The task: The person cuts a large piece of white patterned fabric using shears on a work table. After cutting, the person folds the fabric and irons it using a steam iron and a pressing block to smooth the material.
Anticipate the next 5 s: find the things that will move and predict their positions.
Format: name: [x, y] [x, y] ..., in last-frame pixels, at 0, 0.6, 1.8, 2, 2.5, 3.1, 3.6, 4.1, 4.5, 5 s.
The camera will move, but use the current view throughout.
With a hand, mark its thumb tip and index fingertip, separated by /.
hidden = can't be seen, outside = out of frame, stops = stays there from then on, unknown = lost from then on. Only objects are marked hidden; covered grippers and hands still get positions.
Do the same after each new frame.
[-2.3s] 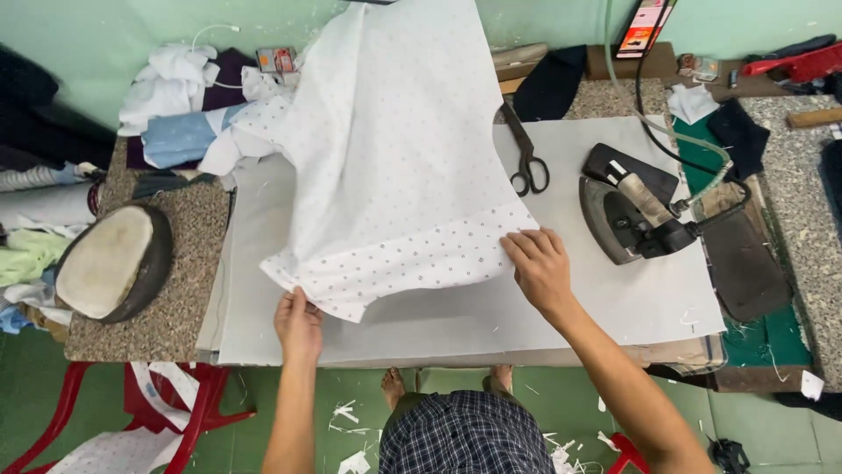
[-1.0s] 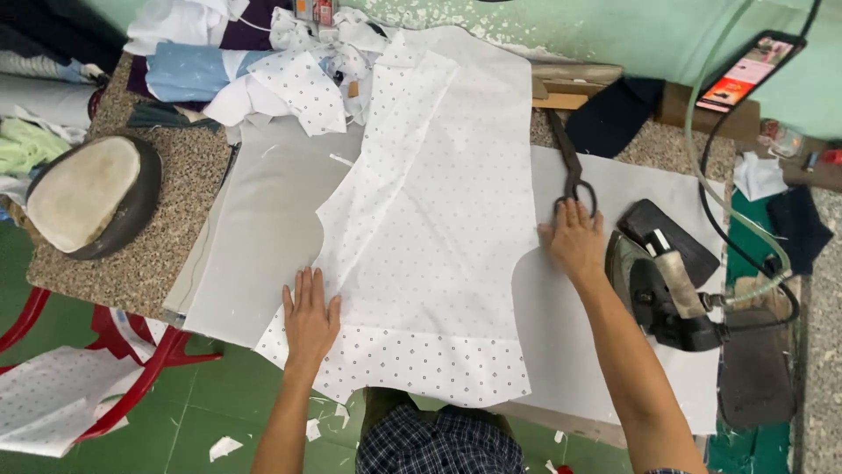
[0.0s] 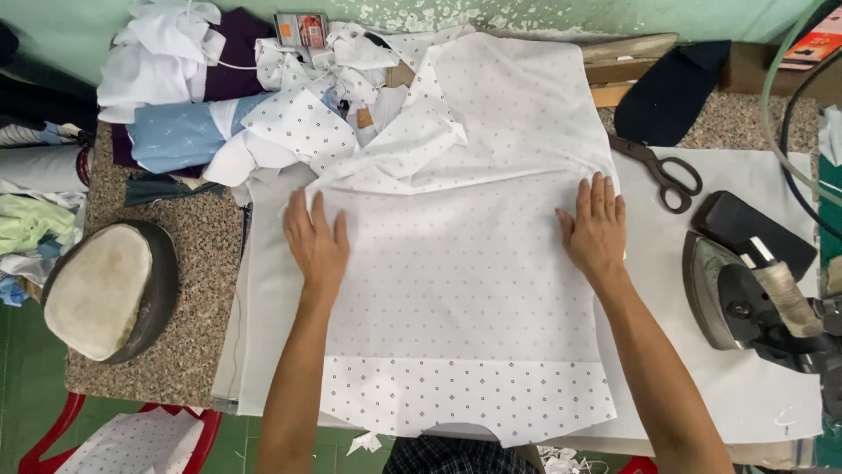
white patterned shirt fabric panel: [463, 244] [465, 256] [469, 298] [463, 279] [463, 268] [468, 261] stops
steam iron: [756, 303] [756, 303] [756, 303] [756, 303] [756, 303] [756, 303] [746, 357] [741, 374] [714, 378] [383, 358]
black rectangular pressing block: [756, 234] [756, 234] [756, 234] [756, 234] [756, 234] [756, 234] [761, 242] [643, 294] [326, 336] [304, 425]
left hand: [341, 210]/[319, 192] [348, 363]/[321, 364] [440, 336]/[423, 307] [517, 335]/[510, 300] [345, 274]/[313, 250] [479, 268]/[465, 231] [692, 239]/[745, 219] [632, 323]/[632, 285] [346, 347]/[326, 324] [323, 450]/[307, 421]
right hand: [559, 210]/[585, 182] [576, 375]/[600, 369] [582, 298]/[595, 272] [495, 282]/[488, 256] [526, 242]/[547, 224] [727, 346]/[784, 333] [783, 410]/[798, 381] [746, 358]/[761, 350] [702, 375]/[726, 339] [330, 382]/[360, 351]

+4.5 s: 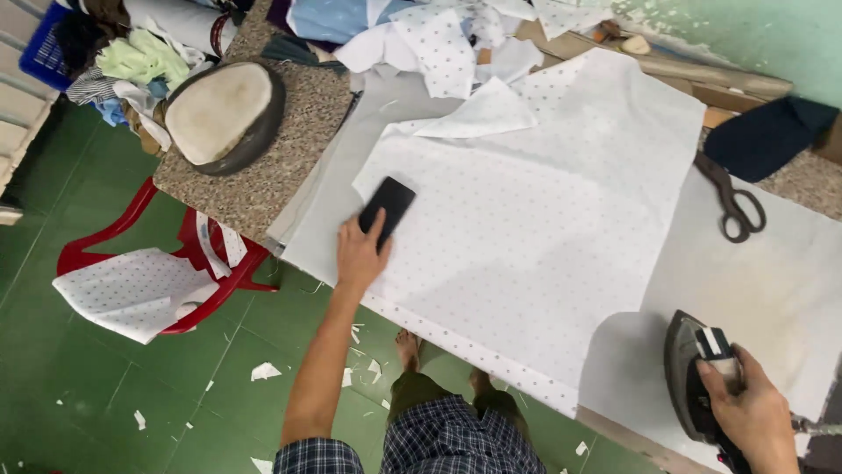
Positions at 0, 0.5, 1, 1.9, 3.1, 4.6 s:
steam iron: [710, 384] [422, 255] [383, 197] [383, 183] [552, 243] [567, 328]
black rectangular pressing block: [382, 215] [334, 279] [348, 246] [366, 241] [428, 173] [428, 177]
left hand: [390, 237]/[383, 209] [339, 309]/[338, 278] [349, 264]/[364, 244] [375, 264]/[387, 242] [432, 195]/[438, 164] [432, 197]/[437, 165]
right hand: [704, 365]/[738, 350] [374, 247]/[406, 238] [343, 184]/[367, 175] [336, 172]/[360, 161] [551, 202]/[567, 222] [577, 290]/[595, 314]

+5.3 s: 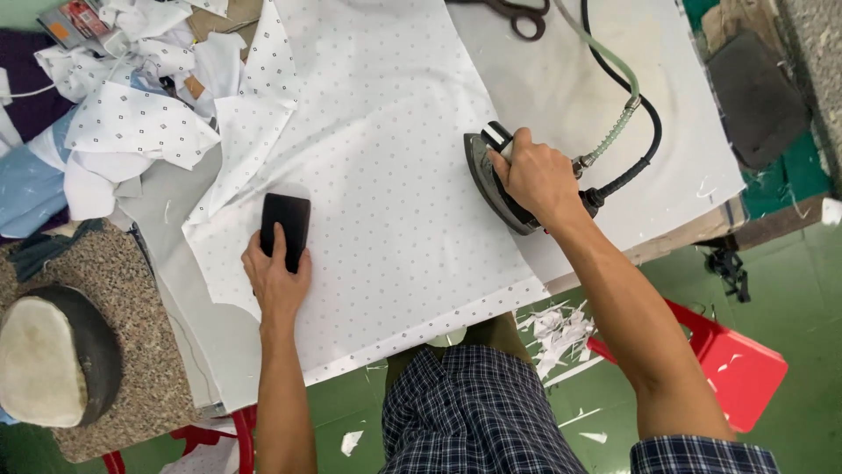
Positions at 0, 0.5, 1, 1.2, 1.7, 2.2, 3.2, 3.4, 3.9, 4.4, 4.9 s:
white patterned shirt fabric panel: [368, 178] [368, 178] [368, 178] [368, 178] [368, 178] [374, 213] [378, 237] [370, 230] stops
steam iron: [516, 180] [616, 137] [625, 129] [628, 127] [630, 130] [630, 130] [630, 130] [630, 130] [630, 130] [630, 130] [624, 134]
black rectangular pressing block: [283, 237] [503, 213] [444, 237] [303, 291] [193, 355] [182, 355] [182, 355] [182, 355] [183, 355] [367, 277] [480, 269]
left hand: [304, 251]/[280, 223] [525, 228]/[503, 201] [451, 262]/[453, 231] [316, 312]/[301, 288] [230, 341]/[200, 331] [358, 336]/[330, 313] [285, 258]/[249, 242] [355, 281]/[342, 252] [213, 342]/[163, 346] [383, 290]/[365, 265] [492, 287]/[498, 256]
right hand: [492, 158]/[521, 160] [601, 100]/[638, 97] [634, 179]/[655, 126] [628, 176]/[661, 125] [462, 240]/[470, 209] [478, 292]/[475, 260] [437, 242]/[433, 214] [418, 226]/[409, 199] [425, 288]/[411, 267] [613, 184]/[665, 143] [612, 105]/[635, 82]

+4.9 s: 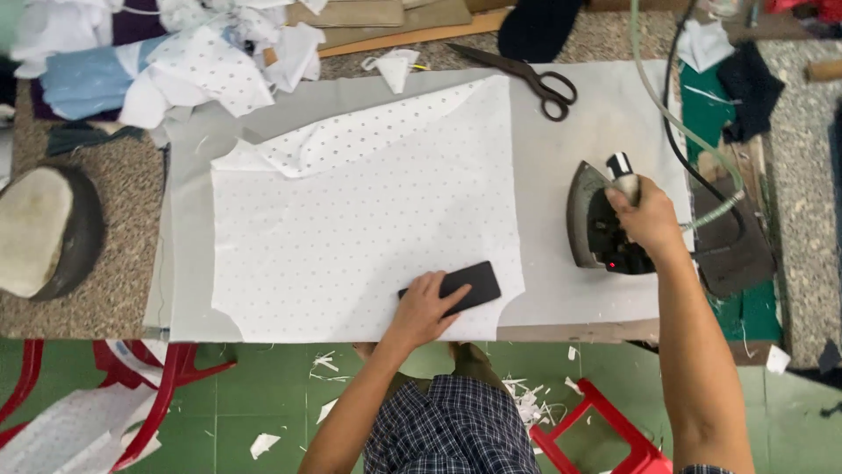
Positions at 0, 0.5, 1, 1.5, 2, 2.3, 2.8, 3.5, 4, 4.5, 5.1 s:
steam iron: [612, 221] [436, 249] [226, 237] [200, 186] [237, 190] [351, 222] [511, 254] [511, 206] [504, 190] [542, 187] [610, 216]
black rectangular pressing block: [451, 291] [173, 312] [241, 319] [218, 276] [229, 285] [252, 272] [415, 287] [491, 295] [495, 289] [486, 270] [489, 179]
left hand: [457, 314]/[471, 286] [199, 314]/[170, 304] [265, 334]/[262, 307] [250, 291]/[228, 265] [253, 299]/[246, 274] [270, 291]/[270, 262] [429, 305]/[426, 276] [505, 315]/[514, 287] [511, 311]/[517, 282] [498, 292]/[509, 265] [497, 202]/[510, 175]
right hand: [608, 192]/[633, 181] [418, 246]/[440, 218] [197, 259]/[206, 230] [172, 201]/[182, 173] [193, 178]/[222, 168] [322, 196]/[348, 202] [497, 226]/[520, 233] [486, 185]/[512, 189] [482, 169]/[509, 170] [516, 165]/[544, 164] [629, 259]/[638, 223]

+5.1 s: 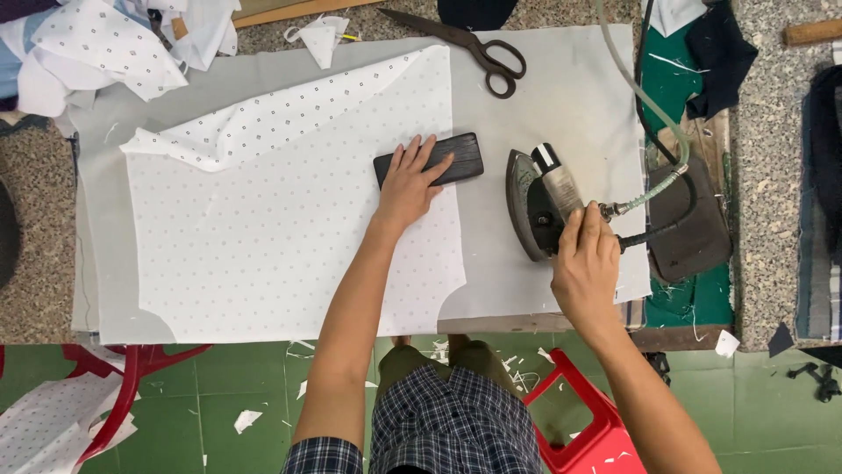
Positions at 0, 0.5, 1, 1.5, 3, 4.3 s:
steam iron: [553, 204] [556, 198] [437, 219] [350, 250] [490, 240] [571, 201]
black rectangular pressing block: [429, 163] [351, 218] [201, 243] [199, 262] [199, 262] [242, 250]
left hand: [440, 187]/[453, 157] [369, 238]/[373, 206] [230, 253]/[213, 226] [443, 297]/[430, 292] [322, 305]/[295, 302] [239, 273]/[240, 243]
right hand: [570, 250]/[577, 213] [567, 240]/[585, 188] [378, 228]/[386, 195] [297, 288]/[313, 265] [456, 276]/[467, 249] [545, 245]/[576, 208]

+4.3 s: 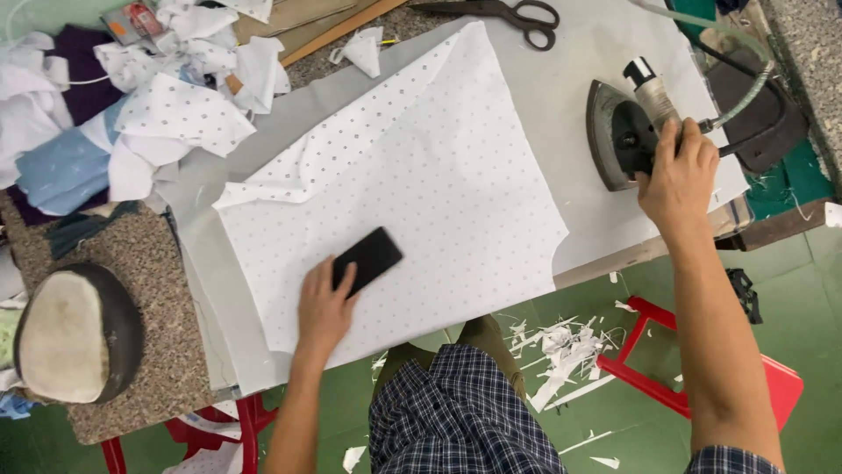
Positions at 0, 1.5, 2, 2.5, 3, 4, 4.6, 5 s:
white patterned shirt fabric panel: [395, 211] [405, 253] [410, 257] [411, 265] [429, 256] [402, 237] [391, 246] [391, 246]
black rectangular pressing block: [355, 267] [195, 311] [195, 311] [195, 311] [195, 311] [195, 311] [211, 303] [490, 276]
left hand: [356, 292]/[351, 263] [340, 342]/[317, 318] [293, 251]/[253, 225] [336, 321]/[333, 307] [375, 307]/[363, 289] [406, 317]/[387, 290] [238, 311]/[202, 294] [501, 299]/[506, 265]
right hand: [639, 173]/[672, 121] [490, 272]/[494, 242] [411, 223]/[405, 203] [317, 248]/[313, 241] [288, 248]/[276, 224] [483, 260]/[488, 228] [600, 215]/[626, 192] [664, 171]/[670, 145]

